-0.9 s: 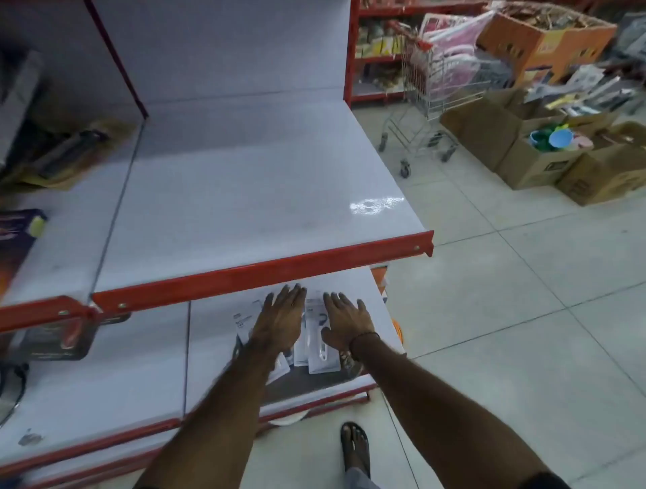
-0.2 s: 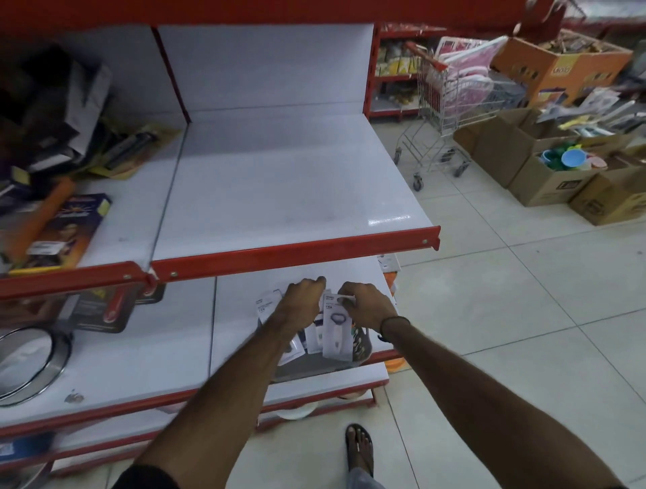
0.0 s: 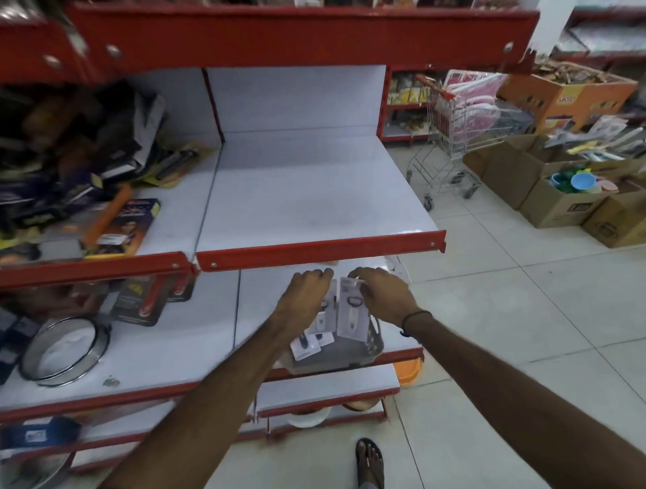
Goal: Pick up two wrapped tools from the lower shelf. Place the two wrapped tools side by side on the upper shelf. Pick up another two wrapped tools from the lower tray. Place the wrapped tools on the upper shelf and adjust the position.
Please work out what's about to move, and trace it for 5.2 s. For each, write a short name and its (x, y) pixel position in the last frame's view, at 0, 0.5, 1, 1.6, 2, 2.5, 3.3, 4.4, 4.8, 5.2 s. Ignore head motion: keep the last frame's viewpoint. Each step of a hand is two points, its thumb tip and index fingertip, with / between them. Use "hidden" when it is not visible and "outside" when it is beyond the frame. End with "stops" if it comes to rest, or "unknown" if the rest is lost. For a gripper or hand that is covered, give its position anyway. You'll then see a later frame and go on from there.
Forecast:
white-handled opener in packet: (323, 311) (253, 229) (259, 216) (263, 225) stops
white-handled opener in packet: (352, 311) (310, 221) (298, 208) (297, 223) stops
dark-handled opener in packet: (304, 344) (304, 344) (304, 344) (304, 344) (304, 344) (304, 344) (306, 316) (335, 210) (333, 225) (333, 225)
dark-handled opener in packet: (323, 338) (323, 338) (323, 338) (323, 338) (323, 338) (323, 338) (329, 310) (372, 204) (367, 226) (367, 226)
left hand: (315, 294)/(326, 273) (238, 181)/(251, 171) (250, 178)/(262, 175) (254, 209)/(254, 187) (292, 289)/(294, 284) (287, 314)/(283, 290) (303, 309)/(306, 291) (327, 177)/(337, 177) (295, 192)/(298, 180) (261, 233)/(263, 209)
right hand: (362, 282)/(354, 274) (319, 171)/(306, 168) (304, 169)/(293, 168) (303, 192)/(292, 178) (321, 275)/(315, 276) (312, 306)/(305, 278) (335, 293)/(322, 283) (373, 167)/(361, 167) (345, 195)/(341, 178) (308, 235)/(299, 210)

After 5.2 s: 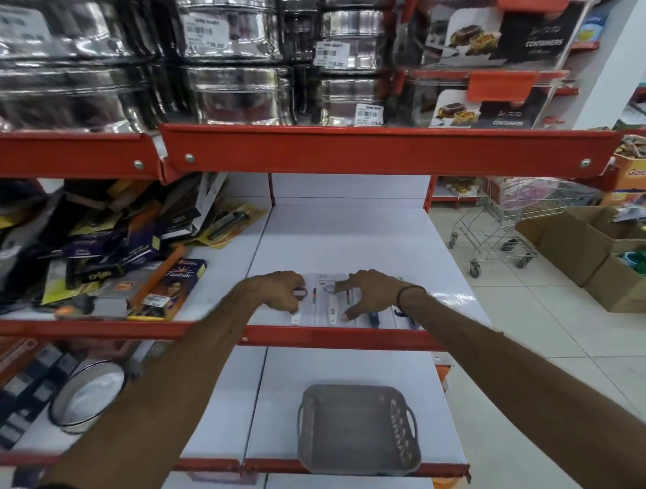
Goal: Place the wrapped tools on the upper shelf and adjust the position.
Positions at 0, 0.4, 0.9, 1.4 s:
left hand: (296, 309)/(300, 281) (297, 309)/(301, 287) (338, 316)/(337, 285) (345, 311)/(337, 287)
right hand: (344, 317)/(337, 286) (338, 319)/(333, 289) (381, 324)/(372, 288) (382, 321)/(373, 279)

